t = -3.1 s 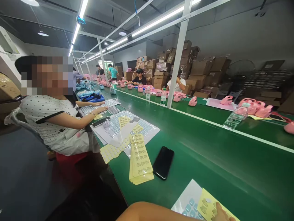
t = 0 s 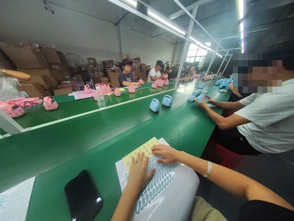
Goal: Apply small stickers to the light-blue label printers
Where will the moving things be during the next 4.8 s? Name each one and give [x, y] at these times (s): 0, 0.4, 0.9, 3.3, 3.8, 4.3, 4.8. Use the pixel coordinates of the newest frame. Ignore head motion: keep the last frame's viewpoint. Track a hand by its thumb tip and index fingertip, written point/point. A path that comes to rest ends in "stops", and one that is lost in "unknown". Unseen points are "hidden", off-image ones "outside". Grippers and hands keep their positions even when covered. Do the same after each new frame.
left hand: [152, 168]/[148, 158] [154, 168]/[147, 157] [153, 168]/[147, 157] [156, 171]/[148, 160] [150, 167]/[146, 158] [146, 167]/[141, 157] [142, 167]/[138, 158]
right hand: [155, 163]/[151, 156] [155, 171]/[148, 155] [162, 141]/[160, 127] [158, 160]/[153, 150] [158, 159]/[155, 148] [155, 159]/[150, 147] [150, 163]/[143, 154]

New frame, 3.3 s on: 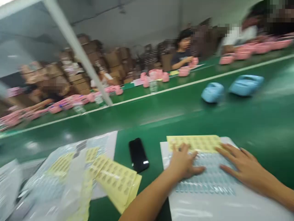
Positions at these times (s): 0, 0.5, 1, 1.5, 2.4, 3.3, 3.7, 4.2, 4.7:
light-blue label printer: [213, 93] [213, 93] [213, 93] [213, 93] [206, 96] [199, 125] [206, 124] stops
left hand: [209, 172]/[198, 155] [201, 163]/[196, 151] [195, 160]/[190, 148] [190, 159]/[186, 147] [195, 161]/[187, 145] [197, 163]/[189, 147] [194, 161]/[184, 148] stops
right hand: [216, 162]/[210, 148] [217, 161]/[213, 146] [211, 158]/[205, 142] [202, 159]/[193, 146] [208, 88]/[209, 85] [192, 126]/[187, 121] [166, 139]/[166, 140] [180, 134]/[180, 135] [164, 143]/[166, 141]

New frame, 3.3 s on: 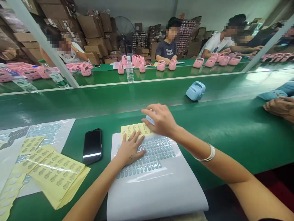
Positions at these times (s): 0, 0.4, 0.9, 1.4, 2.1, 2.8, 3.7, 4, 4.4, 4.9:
light-blue label printer: [151, 118] [156, 118] [156, 118] [156, 118] [156, 118] hidden [140, 110] [133, 111] stops
left hand: [145, 150]/[143, 136] [143, 149]/[139, 138] [142, 148]/[139, 137] [143, 148]/[139, 136] [135, 143]/[136, 136] unknown
right hand: [141, 119]/[141, 114] [125, 129]/[125, 130] [132, 126]/[132, 126] [122, 132]/[126, 131] [140, 135]/[143, 135] [157, 140]/[158, 135] [166, 121]/[166, 124] [141, 117]/[144, 119] [140, 114]/[142, 115] [141, 113]/[142, 114]

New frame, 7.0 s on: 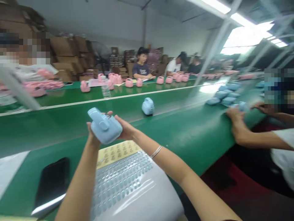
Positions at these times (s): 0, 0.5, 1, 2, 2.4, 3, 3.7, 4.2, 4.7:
light-blue label printer: [105, 127] [118, 144] [119, 138] [125, 162] [126, 164] [130, 174] [129, 175] [127, 155] [110, 171]
left hand: [93, 117]/[108, 111] [108, 126]/[115, 130] [119, 145]/[113, 138] [117, 170]/[117, 159] [118, 173]/[119, 160] [116, 183]/[123, 163] [113, 185]/[121, 175] [104, 174]/[116, 155] [108, 160]/[117, 153]
right hand: [115, 115]/[107, 124] [128, 138]/[127, 135] [136, 159]/[136, 143] outside [149, 217]/[146, 219] [142, 168]/[143, 169] [140, 171]/[141, 170] [138, 172]/[137, 143] outside/[137, 207]

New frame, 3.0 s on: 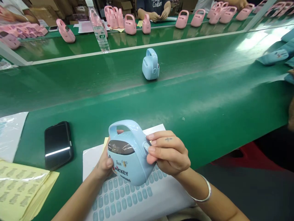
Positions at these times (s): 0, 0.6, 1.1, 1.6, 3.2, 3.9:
light-blue label printer: [131, 153] [130, 155] [124, 134] [105, 146] [120, 155] [98, 151]
left hand: [112, 162]/[123, 135] [109, 164]/[121, 150] [91, 158]/[113, 127] [103, 133]/[115, 124] [105, 149]/[124, 136] [103, 137]/[121, 136]
right hand: [148, 155]/[149, 155] [145, 158]/[146, 156] [141, 159]/[140, 116] [143, 201]/[140, 183] [131, 160]/[130, 163] [81, 138]/[93, 120]

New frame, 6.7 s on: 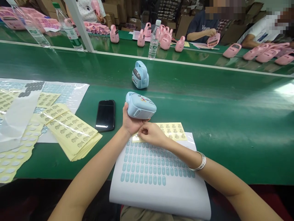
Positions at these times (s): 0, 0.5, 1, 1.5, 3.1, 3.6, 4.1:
light-blue label printer: [141, 106] [141, 106] [139, 106] [141, 106] hidden hidden [169, 122]
right hand: [140, 134]/[140, 137] [148, 132]/[150, 132] [149, 112]/[151, 114] [150, 109]/[149, 113] [155, 175]/[158, 170] unknown

